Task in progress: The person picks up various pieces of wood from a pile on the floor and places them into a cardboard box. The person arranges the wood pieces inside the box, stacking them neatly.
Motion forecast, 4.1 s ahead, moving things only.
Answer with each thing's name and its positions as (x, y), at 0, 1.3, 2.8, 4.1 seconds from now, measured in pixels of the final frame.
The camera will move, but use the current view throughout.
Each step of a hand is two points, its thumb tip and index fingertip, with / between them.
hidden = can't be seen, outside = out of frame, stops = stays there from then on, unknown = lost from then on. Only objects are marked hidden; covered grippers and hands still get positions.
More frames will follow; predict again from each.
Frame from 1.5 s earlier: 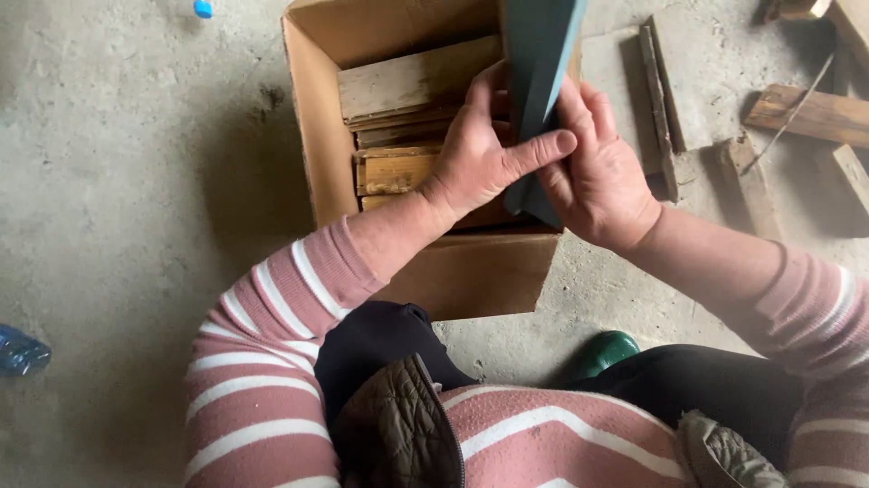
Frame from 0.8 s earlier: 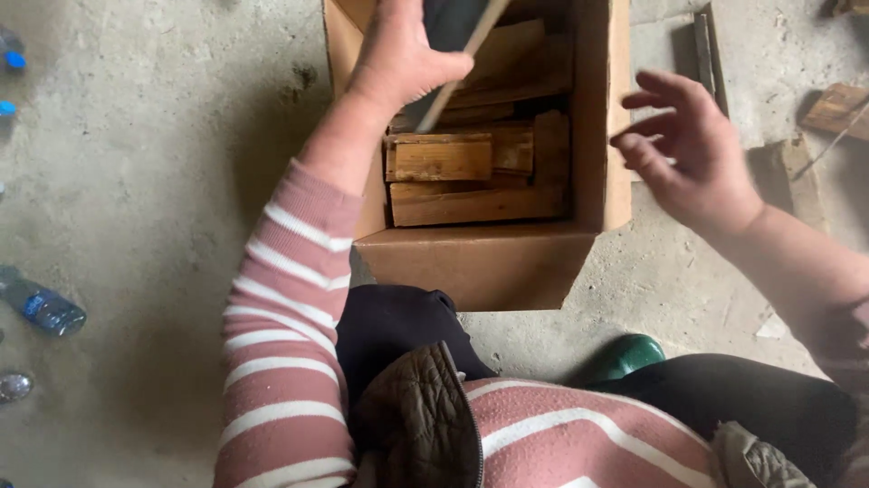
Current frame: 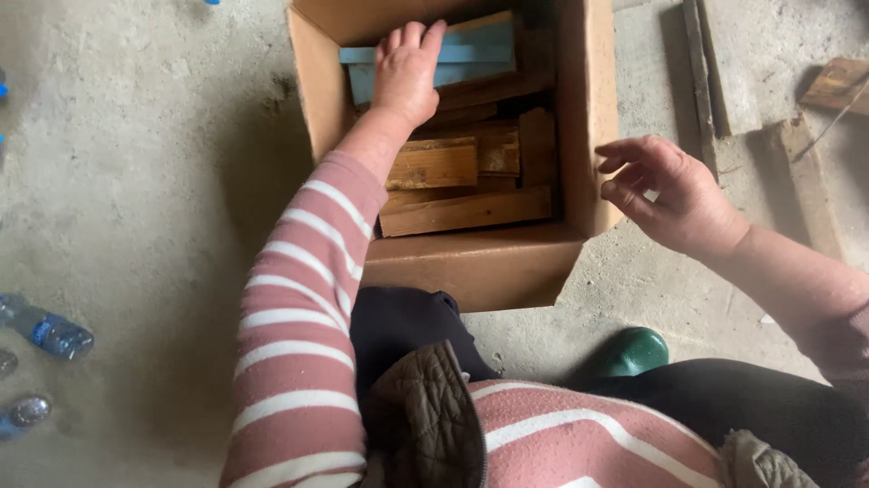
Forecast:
long dark weathered plank: (698, 79) (705, 82) (453, 111) (460, 113)
pale gray plank: (733, 65) (733, 65) (733, 65) (701, 62)
left hand: (424, 86)/(440, 23) (500, 141)/(498, 116) (447, 129)/(452, 91) (488, 163)/(474, 146)
right hand: (604, 194)/(597, 162) (703, 114)/(702, 112) (558, 210)/(551, 190) (678, 116)/(688, 120)

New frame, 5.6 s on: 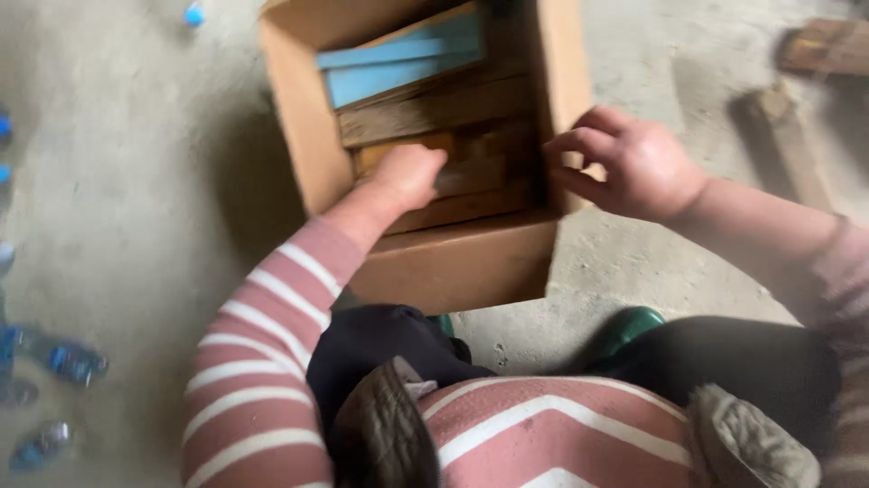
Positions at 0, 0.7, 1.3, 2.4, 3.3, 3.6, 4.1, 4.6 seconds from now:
rough plank with green tip: (794, 146) (778, 139) (738, 170) (409, 177) (457, 188) stops
thin twig: (805, 67) (805, 67) (805, 67) (805, 67) (805, 67) (805, 67) (805, 67) (847, 84)
left hand: (429, 189)/(431, 171) (506, 187)/(506, 148) (503, 186)/(502, 152) (321, 58)/(309, 84) (462, 124)/(452, 72) (496, 149)/(499, 108) (498, 158)/(501, 121) (501, 157)/(501, 124)
right hand: (560, 172)/(555, 153) (772, 166)/(812, 155) (737, 190)/(733, 177) (472, 200)/(452, 150) (550, 137)/(542, 123) (677, 131)/(679, 116) (733, 97)/(744, 79) (811, 145)/(819, 137)

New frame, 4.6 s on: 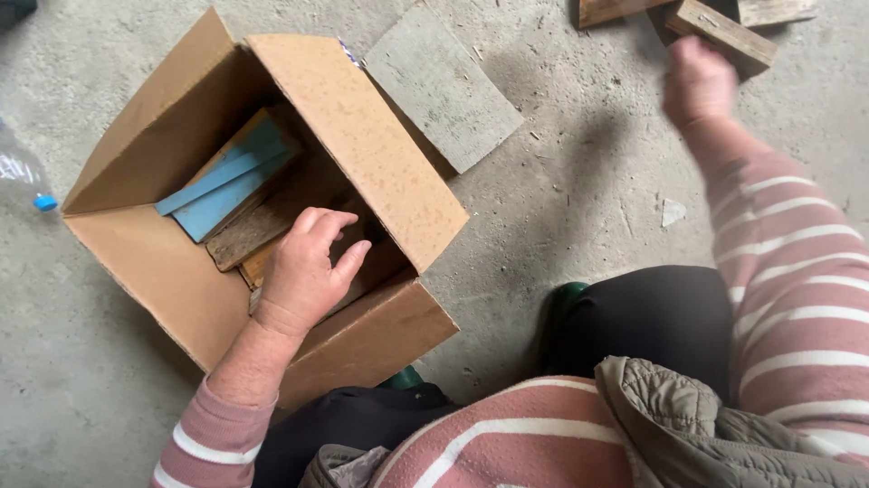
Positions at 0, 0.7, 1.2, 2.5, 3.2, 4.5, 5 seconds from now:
thick wooden block: (722, 35) (705, 58) (529, 65) (301, 226) (265, 247) stops
thin twig: (656, 24) (721, 19) (553, 17) (252, 202) stops
short flat weathered board: (778, 11) (778, 11) (778, 11) (778, 11) (778, 11) (729, 38) (456, 68)
left hand: (366, 246)/(352, 217) (371, 244)/(359, 217) (357, 237)/(344, 217) (271, 269)/(270, 260) (380, 245)/(369, 218) (402, 210)/(397, 194) (334, 202)/(320, 184)
right hand: (673, 75)/(676, 65) (697, 79)/(742, 43) (538, 89)/(536, 59) (341, 176)/(309, 161) (550, 83)/(537, 62) (710, 57)/(728, 48) (509, 77)/outside

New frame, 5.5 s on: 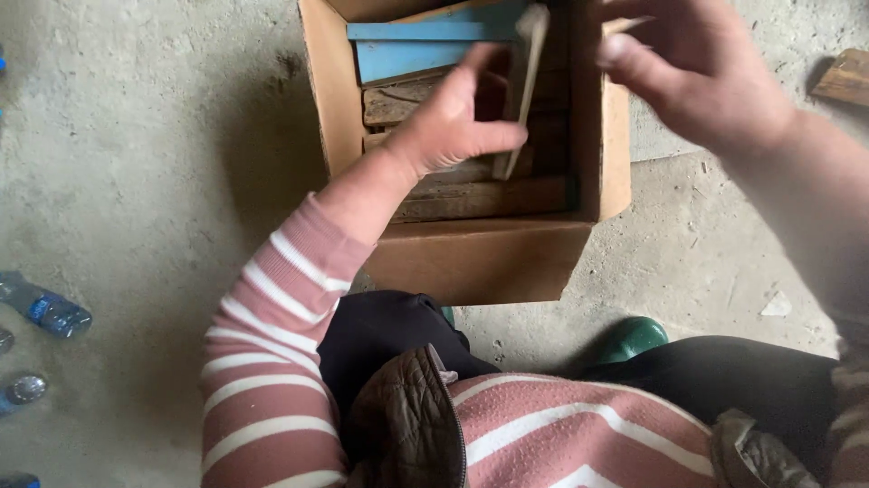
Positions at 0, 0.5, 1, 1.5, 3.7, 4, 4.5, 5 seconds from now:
short flat weathered board: (520, 92) (531, 105) (559, 85) stops
wide brown grained plank: (845, 77) (845, 77) (845, 77) (845, 77) hidden (836, 97) (710, 40) (568, 59)
left hand: (526, 138)/(524, 50) (523, 87)/(539, 78) (500, 106)/(487, 78) (553, 102)/(548, 89) (642, 182)/(647, 150) (649, 174)/(661, 139) (616, 60)/outside unknown
right hand: (607, 54)/(595, 5) (688, 86)/(678, 44) (666, 90)/(650, 54) (666, 165)/(666, 145) unknown

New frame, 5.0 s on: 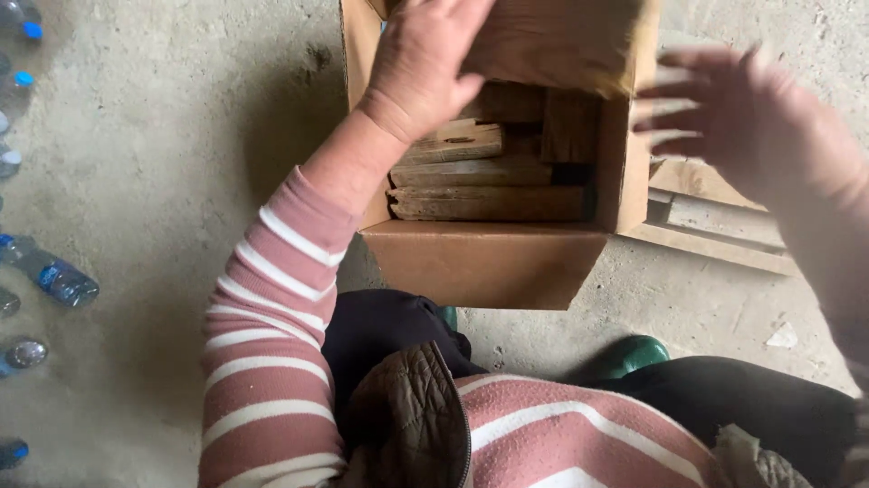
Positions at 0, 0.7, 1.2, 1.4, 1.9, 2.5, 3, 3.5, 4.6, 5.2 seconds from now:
wide brown grained plank: (589, 85) (489, 83) (443, 73) stops
thin reddish slat: outside outside outside outside (825, 250) outside (623, 70) (514, 130) hidden (477, 142)
tan plank with angled end: (758, 169) (758, 169) (758, 169) (758, 169) (758, 169) (758, 169) (758, 169) (758, 169) (741, 155) (641, 85)
right hand: (755, 73)/(663, 76) (849, 87)/(824, 87) unknown

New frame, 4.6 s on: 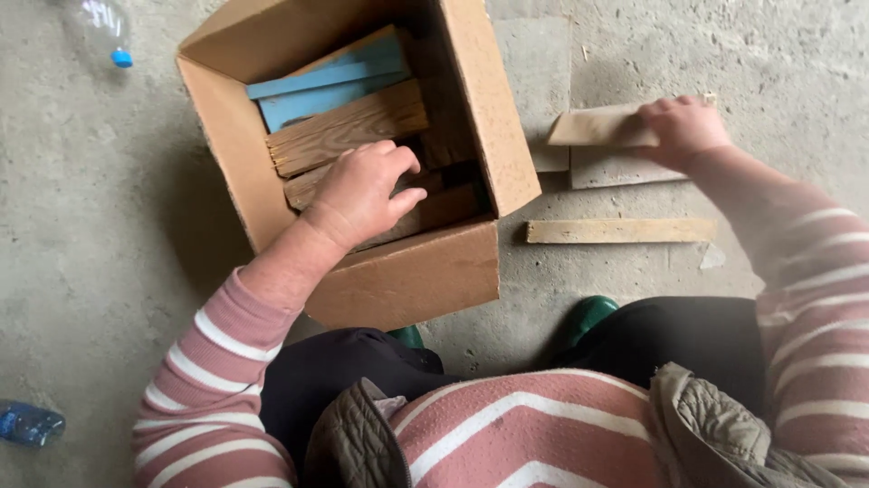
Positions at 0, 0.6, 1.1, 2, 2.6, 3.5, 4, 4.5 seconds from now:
tan plank with angled end: (618, 127) (451, 125) (355, 72) (318, 58) (313, 46) stops
long pale narrow slat: (621, 230) (621, 230) (621, 230) (621, 230) (615, 221) outside (229, 115) (248, 127)
left hand: (421, 194)/(411, 172) (440, 187)/(447, 154) (314, 111)/(321, 89) (299, 84)/(297, 59) (369, 114)/(359, 91) (292, 75)/(272, 60) (131, 106)/(64, 88) (228, 115)/(186, 82)
right hand: (635, 149)/(648, 114) (507, 150)/(494, 86) (517, 120)/(518, 48) (598, 148)/(605, 111) (599, 248)/(600, 206) (627, 6)/outside (336, 111)/(273, 50) (323, 138)/(271, 73)

